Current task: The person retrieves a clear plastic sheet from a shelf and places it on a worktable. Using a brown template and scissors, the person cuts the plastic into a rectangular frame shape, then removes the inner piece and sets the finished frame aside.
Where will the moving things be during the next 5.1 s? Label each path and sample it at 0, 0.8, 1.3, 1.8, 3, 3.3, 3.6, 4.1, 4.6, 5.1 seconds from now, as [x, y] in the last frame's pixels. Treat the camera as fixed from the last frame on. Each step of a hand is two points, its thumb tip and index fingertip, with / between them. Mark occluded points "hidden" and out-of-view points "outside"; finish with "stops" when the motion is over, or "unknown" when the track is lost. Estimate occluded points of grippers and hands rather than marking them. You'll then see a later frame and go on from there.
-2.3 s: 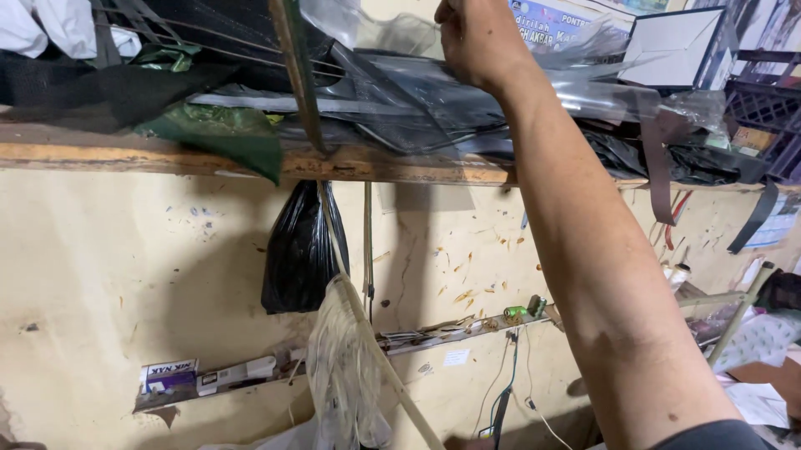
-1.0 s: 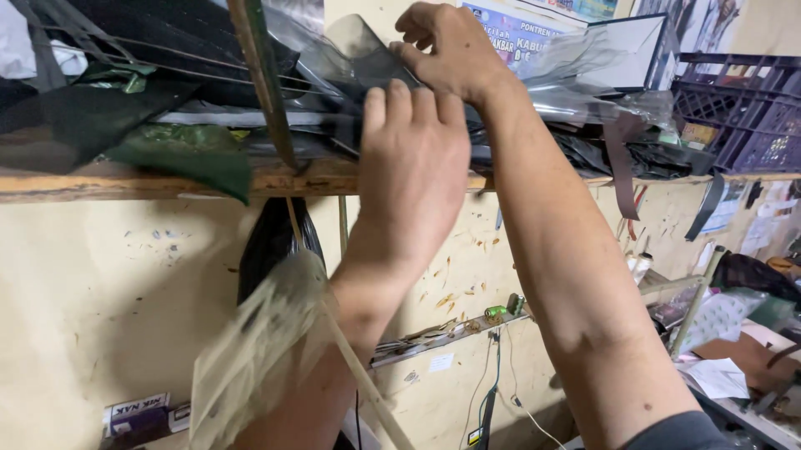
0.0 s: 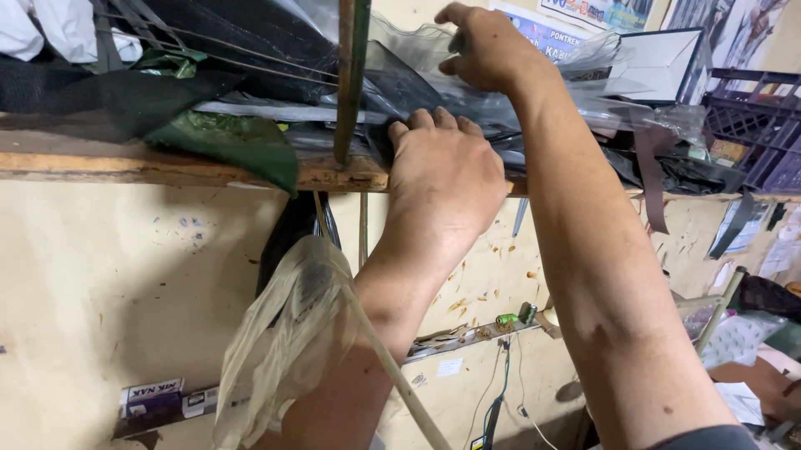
long clear plastic sheet: [432, 56] [513, 93] [619, 128] [763, 175] [638, 315] [570, 375] [516, 423] [465, 424] outside outside
left hand: [478, 152]/[450, 144] [466, 153]/[435, 108] [461, 142]/[441, 101] [494, 164]/[491, 108] [525, 258]/[554, 227] [505, 438]/[488, 366] outside/[472, 416] [417, 441]/[430, 428] outside outside
right hand: [457, 68]/[443, 25] [799, 42]/[789, 48] unknown

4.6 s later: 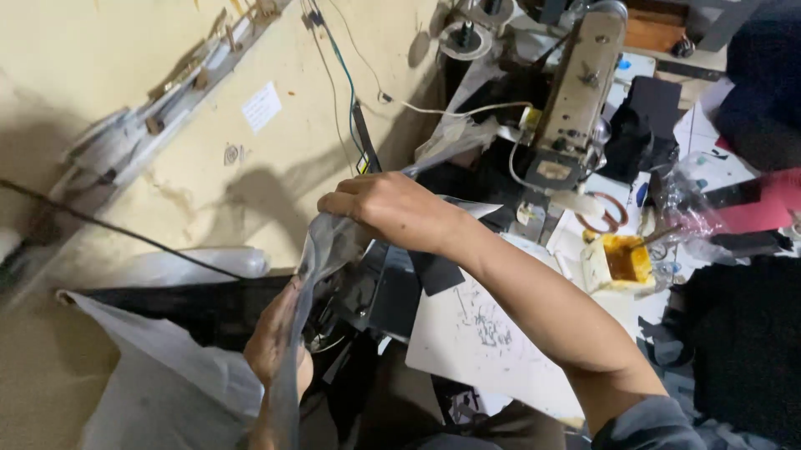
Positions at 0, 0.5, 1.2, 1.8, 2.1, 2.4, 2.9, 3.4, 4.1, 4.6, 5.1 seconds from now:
long clear plastic sheet: [325, 244] [354, 425] [451, 334] [435, 328] [427, 338] [430, 342] [408, 337] [422, 337] [440, 344] stops
brown frame-shaped template: hidden hidden hidden hidden hidden hidden hidden [451, 150] [440, 149] [498, 279] [527, 320]
left hand: [299, 317]/[294, 293] outside/[325, 446] [412, 324]/[430, 335] [397, 296]/[398, 311] [381, 309]/[382, 329] [390, 332]/[373, 356] [481, 335]/[471, 334] [446, 157]/[431, 157] [430, 155]/[428, 146] [473, 293]/[478, 282] [495, 326]/[505, 320]
right hand: [357, 220]/[328, 206] [450, 406]/[417, 391] [512, 349]/[500, 344] [475, 316]/[473, 306] [523, 352]/[516, 335] [525, 350]/[519, 337] [523, 351]/[521, 343] [506, 345]/[504, 338] [512, 344]/[508, 338] [526, 334]/[521, 329] [538, 351]/[537, 352]

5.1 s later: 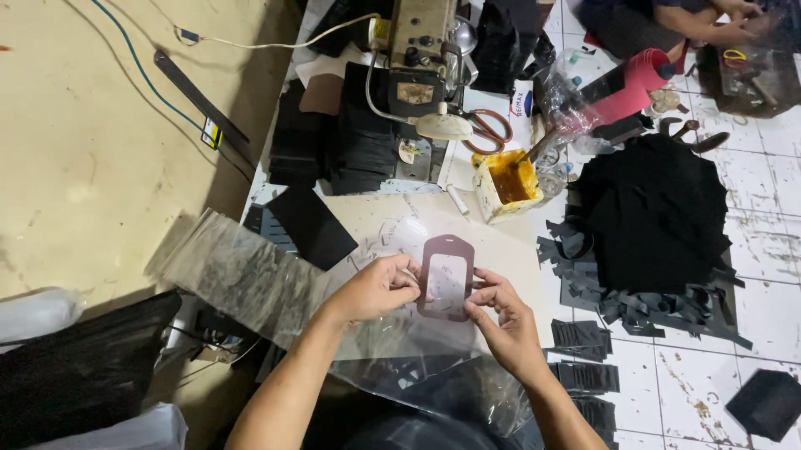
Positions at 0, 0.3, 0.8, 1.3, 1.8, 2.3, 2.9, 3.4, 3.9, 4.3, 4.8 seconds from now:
long clear plastic sheet: [357, 328] [353, 333] [351, 334] [350, 333] [345, 334] [346, 336] [345, 336] [350, 341] [341, 339] [337, 338] [337, 346]
brown frame-shaped template: [447, 278] [452, 289] [436, 304] [433, 312] [432, 312] [436, 309] [434, 308] [453, 274] [445, 272] stops
brown-handled scissors: [482, 129] [482, 129] [482, 129] [482, 129] [482, 129] [482, 129] [482, 129] [482, 129] [482, 129] [492, 135] [507, 132]
left hand: [414, 294]/[424, 283] [419, 303]/[426, 298] [398, 306]/[401, 305] [393, 300]/[396, 287] [397, 298]/[399, 291] [396, 304]/[396, 307] [396, 305]/[395, 309] [397, 306]/[399, 309] [389, 306]/[396, 308] [385, 313]/[389, 315] [383, 307]/[385, 310]
right hand: [465, 309]/[465, 309] [467, 307]/[464, 307] [463, 302]/[455, 292] [465, 314]/[455, 288] [459, 317]/[448, 298] [461, 314]/[453, 298] [460, 313]/[452, 297] [476, 273]/[469, 261] [552, 129]/[555, 119] [498, 160]/[494, 120] [548, 142]/[540, 108]

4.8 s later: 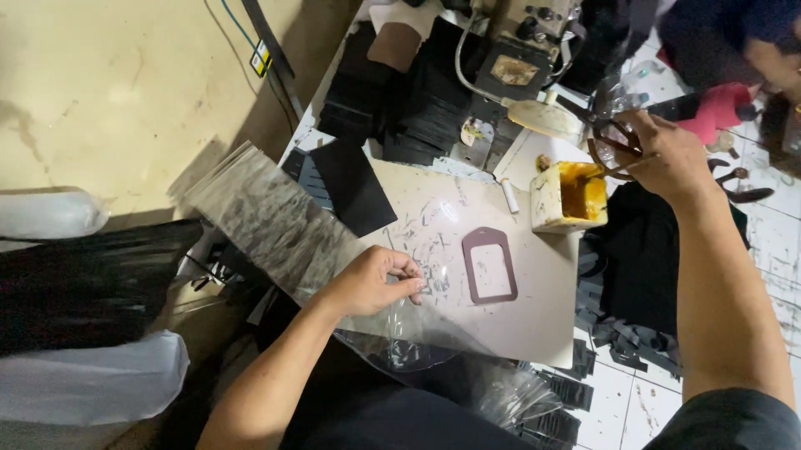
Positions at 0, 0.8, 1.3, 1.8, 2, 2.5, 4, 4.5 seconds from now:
long clear plastic sheet: [363, 315] [370, 346] [373, 352] [376, 350] [379, 349] [377, 351] [373, 340] [365, 327]
brown-handled scissors: [606, 135] [496, 434] [474, 417] [474, 414] [475, 410] [474, 392] [470, 337] [469, 194]
left hand: [419, 286]/[419, 290] [417, 285]/[422, 286] [419, 284]/[424, 286] [423, 285]/[427, 287] [424, 283]/[428, 286] [430, 290]/[432, 292] [429, 288]/[432, 289] [436, 262]/[435, 260]
right hand: [623, 154]/[626, 116] outside/[497, 410] [465, 421]/[456, 402] [458, 417]/[454, 401] [460, 415]/[456, 399] [460, 398]/[455, 387] [455, 343]/[452, 342] [474, 212]/[467, 183]

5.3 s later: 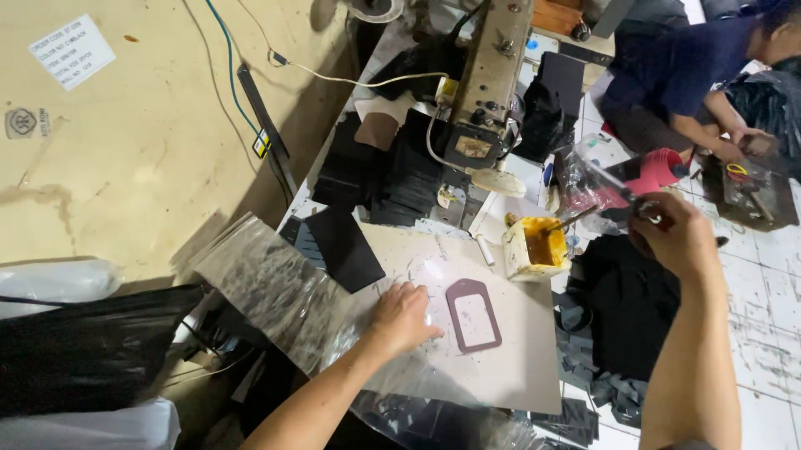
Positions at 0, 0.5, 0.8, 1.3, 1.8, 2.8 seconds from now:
brown-handled scissors: [632, 202] [523, 199] [518, 201] [518, 194] stops
left hand: [439, 332]/[420, 303] [438, 338]/[422, 314] [428, 294]/[426, 288] [387, 247]/[372, 225] [326, 374]/[279, 349] [350, 386]/[326, 359]
right hand: [637, 228]/[639, 200] [526, 203]/[518, 179] [528, 197]/[524, 181] [559, 295]/[559, 284] [406, 366]/[416, 328] [410, 354]/[403, 323]

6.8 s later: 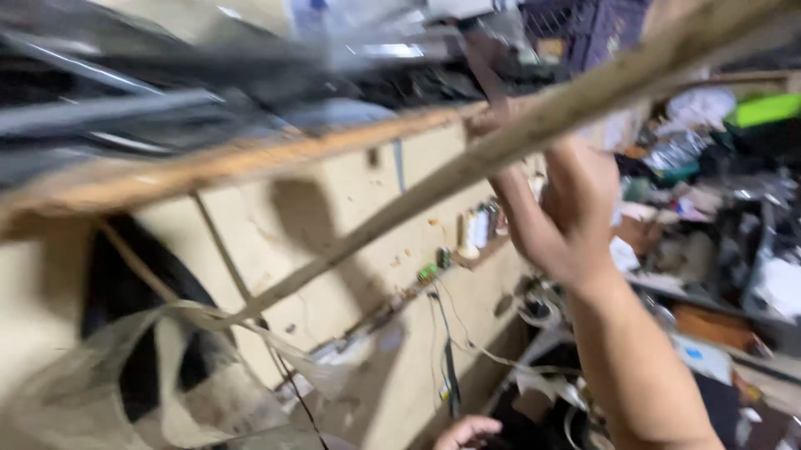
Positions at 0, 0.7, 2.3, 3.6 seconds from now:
left hand: [475, 443]/[491, 427] outside outside outside
right hand: [486, 167]/[484, 138] outside outside outside

